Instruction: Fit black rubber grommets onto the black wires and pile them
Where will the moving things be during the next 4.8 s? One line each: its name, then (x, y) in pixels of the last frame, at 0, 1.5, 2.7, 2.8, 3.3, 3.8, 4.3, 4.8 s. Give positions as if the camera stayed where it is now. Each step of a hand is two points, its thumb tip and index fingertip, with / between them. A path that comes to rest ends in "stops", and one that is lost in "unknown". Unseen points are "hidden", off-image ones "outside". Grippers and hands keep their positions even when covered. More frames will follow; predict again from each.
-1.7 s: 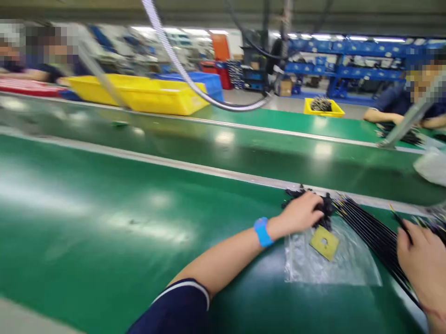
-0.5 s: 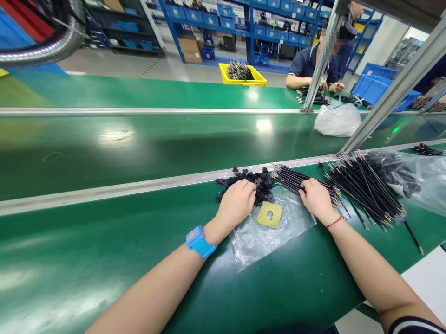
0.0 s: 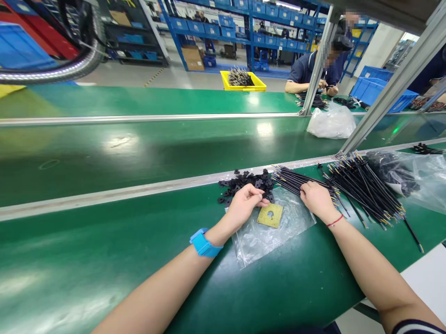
black wire with coloured tips: (307, 192) (308, 213) (307, 216) (307, 215) (307, 213) (302, 212) (301, 210) (300, 218)
black rubber grommet: (263, 196) (267, 200) (268, 200) (269, 200) (270, 200) (269, 199) (272, 201) (278, 213)
left hand: (263, 196)/(258, 197) (269, 200)/(266, 200) (269, 198)/(265, 199) (269, 199)/(266, 199) (269, 201)/(266, 201) (271, 197)/(266, 198) (274, 206)/(269, 203) (275, 214)/(279, 218)
right hand: (302, 191)/(302, 192) (288, 210)/(284, 209) (287, 210)/(283, 210) (289, 208)/(283, 208) (289, 206)/(284, 205) (284, 211)/(281, 209) (286, 208)/(282, 208) (287, 217)/(287, 227)

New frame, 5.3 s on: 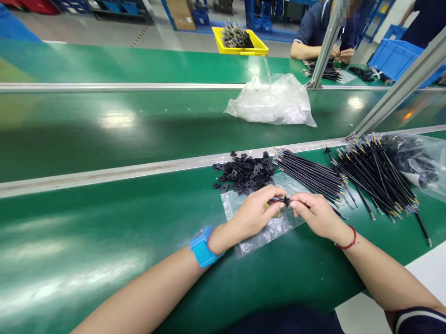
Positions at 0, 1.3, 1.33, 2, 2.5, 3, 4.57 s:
black wire with coloured tips: (308, 207) (355, 161) (362, 160) (397, 162) hidden hidden hidden
black rubber grommet: (286, 200) (340, 133) (350, 130) hidden hidden hidden hidden
black wire with coloured tips: hidden hidden hidden hidden hidden (310, 177) (313, 203)
black rubber grommet: hidden hidden hidden hidden hidden (262, 180) (274, 191)
left hand: (281, 205)/(286, 201) (260, 184)/(265, 179) (260, 183)/(264, 179) (261, 185)/(261, 183) (261, 185)/(264, 180) (262, 182)/(265, 176) (275, 196)/(272, 190)
right hand: (290, 205)/(290, 214) (340, 138)/(337, 143) (351, 134)/(344, 139) (389, 149)/(388, 144) (293, 177)/(293, 173) (297, 174)/(291, 172) (299, 197)/(290, 196)

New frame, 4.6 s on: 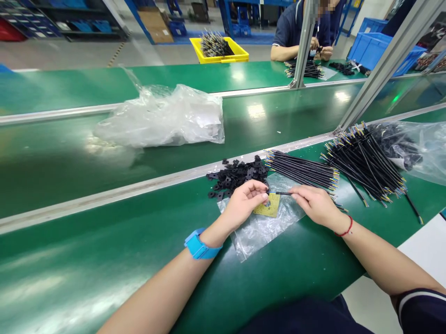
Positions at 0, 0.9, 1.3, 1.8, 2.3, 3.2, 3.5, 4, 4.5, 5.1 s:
black wire with coloured tips: (307, 199) (303, 210) (301, 216) (304, 208) (339, 177) hidden hidden hidden hidden hidden
black rubber grommet: (268, 192) (279, 207) (285, 213) (283, 203) hidden hidden hidden hidden hidden hidden
black wire with coloured tips: hidden hidden hidden hidden hidden (302, 174) (309, 182) (303, 196) (304, 202) (304, 202)
black rubber grommet: hidden hidden hidden hidden hidden hidden (253, 180) (261, 188) (265, 189) (270, 196)

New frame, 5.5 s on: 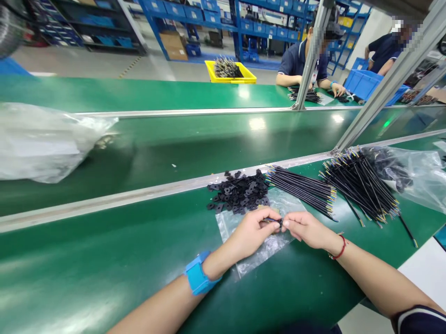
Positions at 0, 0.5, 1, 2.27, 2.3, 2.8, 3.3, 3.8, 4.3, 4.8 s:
black wire with coloured tips: (301, 224) (301, 218) (367, 176) hidden hidden hidden hidden hidden hidden hidden
black rubber grommet: (281, 223) (281, 213) hidden hidden hidden hidden hidden hidden hidden hidden
black wire with coloured tips: hidden hidden hidden (305, 204) (305, 210) (301, 212) (302, 216) (306, 212) (310, 218) (309, 220)
black rubber grommet: hidden hidden hidden (258, 194) (258, 195) (263, 201) (266, 205) (270, 206) (269, 219) (273, 222)
left hand: (279, 225)/(280, 223) (280, 217)/(277, 215) (249, 193)/(246, 184) (259, 200)/(262, 192) (259, 200)/(262, 191) (263, 206)/(268, 198) (265, 209)/(271, 203) (271, 213)/(270, 203) (274, 228)/(271, 216) (281, 232)/(273, 222)
right hand: (282, 221)/(285, 233) (285, 218)/(284, 220) (352, 164)/(349, 164) (292, 203)/(279, 199) (292, 207)/(279, 204) (288, 211)/(280, 207) (285, 215)/(277, 212) (289, 207)/(281, 208) (292, 214)/(283, 218) (292, 220)/(283, 219)

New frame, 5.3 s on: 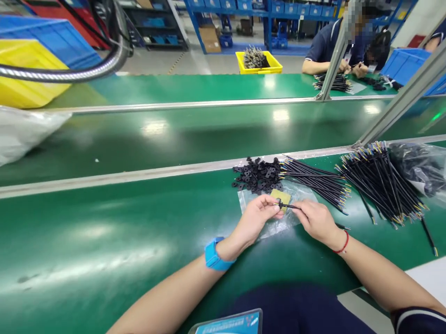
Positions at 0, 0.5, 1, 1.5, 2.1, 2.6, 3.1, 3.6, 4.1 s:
black wire with coloured tips: (312, 215) (308, 221) (312, 220) (312, 218) (405, 163) hidden hidden hidden hidden
black rubber grommet: (280, 204) (285, 218) (287, 212) (288, 214) (396, 147) hidden hidden hidden hidden
black wire with coloured tips: (429, 236) (429, 236) (429, 236) (429, 236) (429, 236) (429, 236) (429, 236) (428, 216) outside
left hand: (282, 207)/(276, 204) (280, 218)/(290, 217) (285, 213)/(283, 209) (286, 216)/(287, 215) (262, 190)/(262, 186) (257, 187)/(256, 183) (254, 191)/(252, 186) stops
right hand: (295, 211)/(290, 209) (289, 218)/(293, 229) (291, 215)/(289, 218) (291, 214)/(295, 227) (396, 152)/(389, 151) (333, 180)/(329, 176) (353, 181)/(348, 178) (434, 232)/(431, 230) outside

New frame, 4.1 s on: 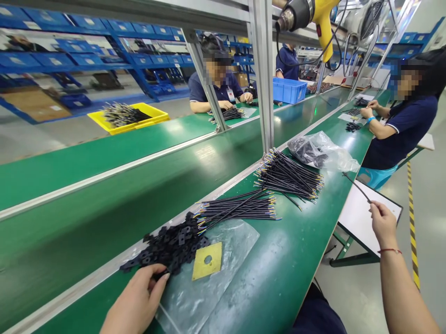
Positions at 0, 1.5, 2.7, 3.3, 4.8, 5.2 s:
black wire with coloured tips: hidden hidden (246, 235) (246, 238) (243, 242) (240, 243)
black rubber grommet: (162, 274) (162, 279) (187, 261) (196, 266) stops
left hand: (168, 273)/(164, 272) (159, 283)/(166, 274) (191, 265)/(192, 255) (196, 270)/(203, 257) (196, 271)/(204, 259) (194, 267)/(194, 260)
right hand: (371, 204)/(367, 202) (256, 201)/(253, 200) (229, 246)/(225, 247) (225, 251)/(222, 247) (222, 262)/(220, 260) (220, 258)/(218, 256)

